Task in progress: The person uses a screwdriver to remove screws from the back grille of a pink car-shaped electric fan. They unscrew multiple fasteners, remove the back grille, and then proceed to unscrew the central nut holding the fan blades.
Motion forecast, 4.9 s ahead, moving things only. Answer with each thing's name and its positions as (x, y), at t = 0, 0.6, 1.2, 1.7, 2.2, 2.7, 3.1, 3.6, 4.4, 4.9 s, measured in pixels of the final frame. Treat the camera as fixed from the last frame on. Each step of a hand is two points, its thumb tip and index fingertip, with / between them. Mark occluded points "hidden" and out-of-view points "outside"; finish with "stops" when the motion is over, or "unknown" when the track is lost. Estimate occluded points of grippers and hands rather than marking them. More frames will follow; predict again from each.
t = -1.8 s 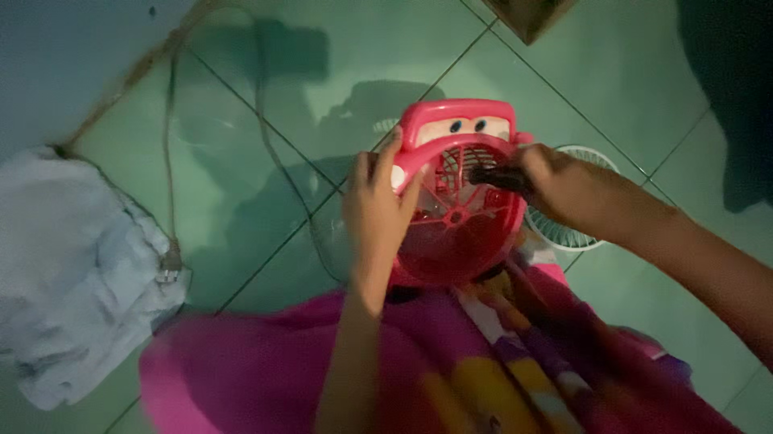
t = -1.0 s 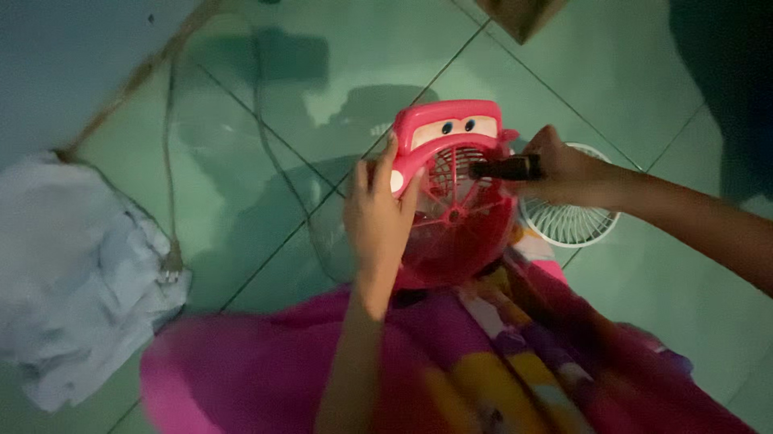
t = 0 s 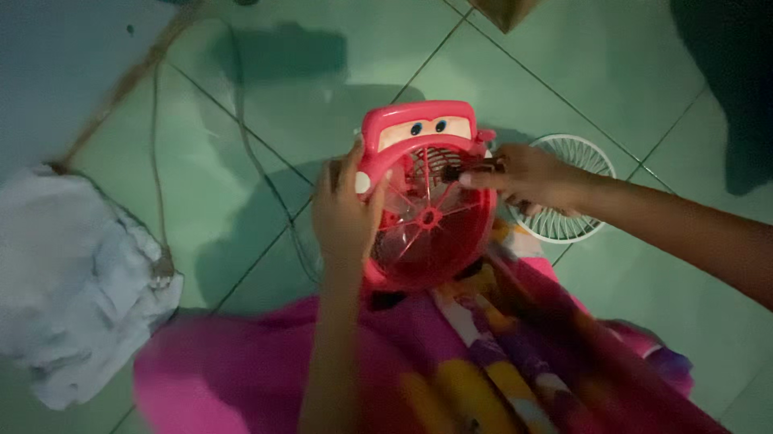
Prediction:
black and yellow screwdriver: (466, 171) (455, 190) (460, 185) (476, 182) (459, 177) (458, 185) (470, 172) (452, 189) (462, 183) (487, 163)
right hand: (470, 172)/(493, 180) (457, 209)/(467, 177) (507, 200)/(484, 179) (485, 165)/(489, 194) (513, 183)/(481, 168) (475, 211)/(484, 181) (480, 149)/(489, 191) (485, 216)/(476, 193) (496, 210)/(479, 172) (479, 149)/(489, 177)

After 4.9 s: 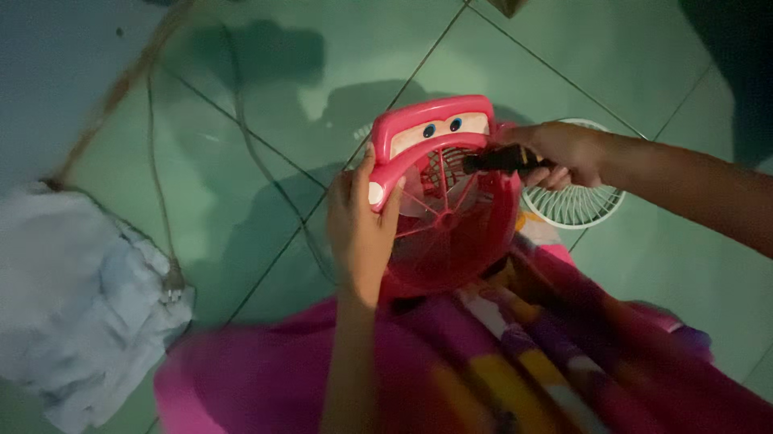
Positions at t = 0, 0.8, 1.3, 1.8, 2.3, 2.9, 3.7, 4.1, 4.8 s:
pink car-shaped fan: (441, 200) (391, 199) (398, 196) stops
black and yellow screwdriver: (493, 160) (592, 182) (585, 177) stops
left hand: (398, 185)/(370, 147) (331, 174)/(300, 161) (343, 162)/(308, 143) (345, 164)/(318, 147) (352, 162)/(320, 146) (356, 170)/(323, 146) (418, 203)/(382, 177) (481, 214)/(457, 184) (534, 196)/(537, 181)
right hand: (484, 146)/(496, 174) (582, 194)/(595, 179) (520, 197)/(512, 177) (509, 206)/(491, 182) (496, 187)/(498, 182) (509, 191)/(517, 187) (498, 184)/(500, 170) (490, 189)/(496, 173) (545, 191)/(540, 187)

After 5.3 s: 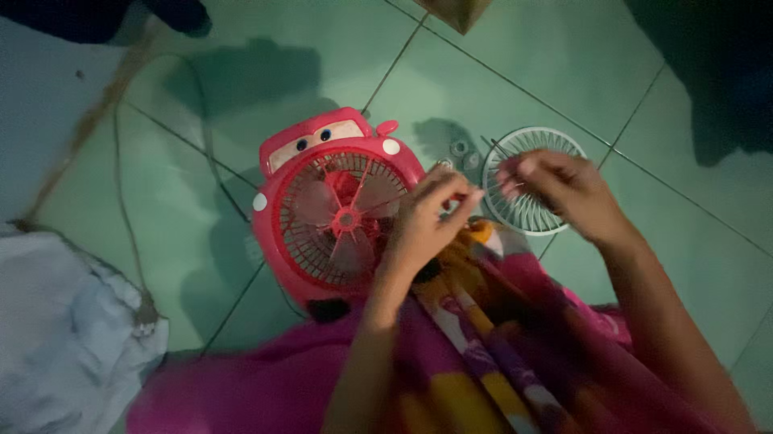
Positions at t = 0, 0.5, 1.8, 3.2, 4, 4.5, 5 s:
pink car-shaped fan: (342, 211) (342, 211) (342, 211) (342, 211) (342, 211) (358, 206) (355, 209)
black and yellow screwdriver: (539, 182) (541, 181) (495, 207) (492, 208) (497, 210) (481, 178) (478, 165)
small metal screw: hidden hidden (394, 231) (394, 229) (391, 233) (379, 203) (386, 184)
left hand: (476, 196)/(469, 193) (326, 228)/(316, 223) (381, 235)/(388, 229) (380, 237)/(387, 228) (398, 246)/(387, 225) (298, 188)/(251, 191) (307, 196)/(301, 170)
right hand: (529, 169)/(511, 172) (539, 197)/(550, 179) (537, 182)/(527, 197) (537, 185)/(526, 194) (540, 187)/(533, 197) (520, 152)/(519, 167) (517, 141)/(513, 147)

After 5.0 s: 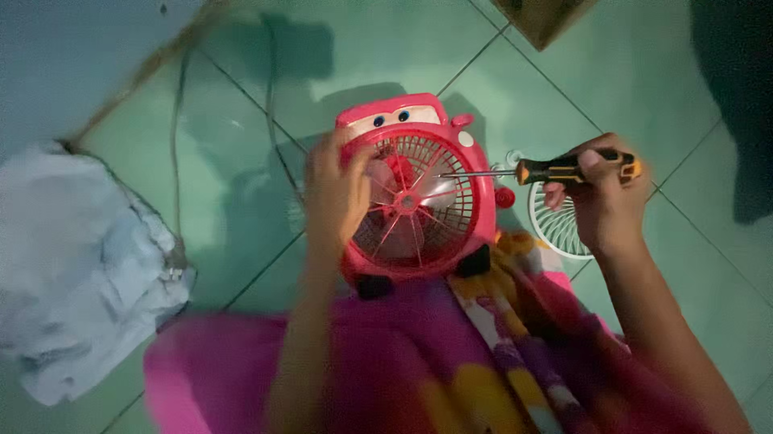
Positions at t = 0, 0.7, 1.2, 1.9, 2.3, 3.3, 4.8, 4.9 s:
pink car-shaped fan: (406, 195) (403, 194) (407, 193) (419, 195) (422, 198) stops
black and yellow screwdriver: (542, 171) (550, 167) (516, 154) (456, 154) (447, 156) (435, 163) stops
small metal screw: (444, 175) (453, 169) (422, 162) hidden hidden hidden hidden hidden
left hand: (360, 174)/(360, 147) (382, 178)/(379, 166) (357, 165)/(322, 159) (373, 175)/(343, 162) (383, 175)/(351, 161) stops
right hand: (590, 153)/(581, 160) (598, 151)/(591, 165) (555, 136)/(554, 142) (448, 152)/(469, 144) (438, 153)/(459, 145) (420, 164)/(446, 159) stops

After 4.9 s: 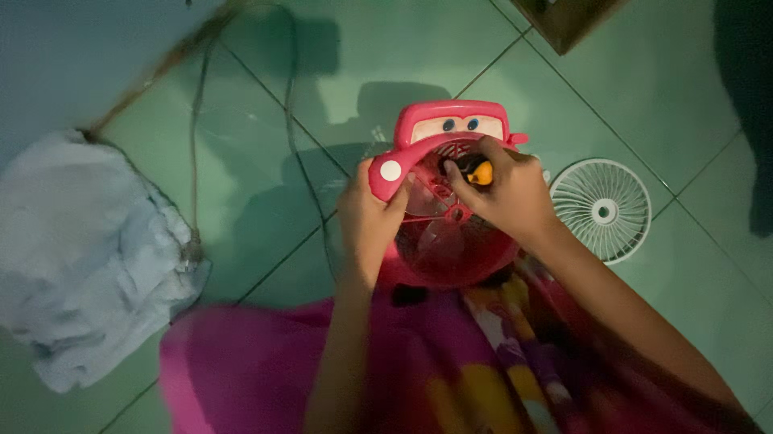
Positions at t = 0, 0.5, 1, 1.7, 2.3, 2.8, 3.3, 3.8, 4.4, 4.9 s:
black and yellow screwdriver: (463, 168) (468, 165) (464, 170) (472, 178) (469, 190) (473, 160) (475, 162) (475, 167) stops
left hand: (412, 177)/(380, 160) (413, 177)/(384, 159) (414, 178)/(384, 158) (423, 179)/(396, 159) (420, 182)/(389, 159) (421, 184)/(397, 161) (419, 183)/(396, 158) (419, 187)/(395, 161) (421, 188)/(393, 162) (421, 194)/(396, 168)
right hand: (451, 167)/(473, 156) (453, 166)/(477, 160) (457, 194)/(463, 164) (477, 202)/(506, 162) (461, 208)/(501, 180) (480, 176)/(503, 146) (505, 176)/(499, 142) (485, 196)/(507, 158) (477, 160)/(496, 200) (524, 164)/(479, 162)

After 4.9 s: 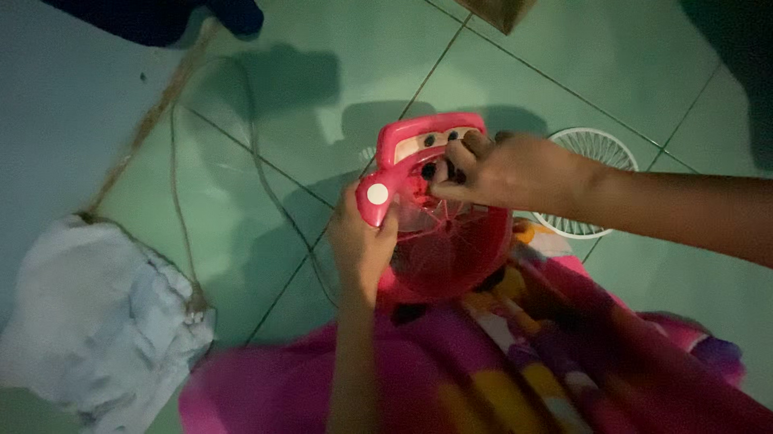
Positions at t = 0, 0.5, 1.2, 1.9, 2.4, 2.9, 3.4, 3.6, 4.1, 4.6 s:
right hand: (485, 156)/(438, 164) (440, 169)/(473, 172) (453, 173)/(485, 160) (449, 200)/(455, 166) (486, 161)/(461, 150) (438, 166)/(457, 179) (478, 177)/(457, 157) (443, 178)/(475, 169) (486, 170)/(453, 159) (443, 165)/(479, 178)

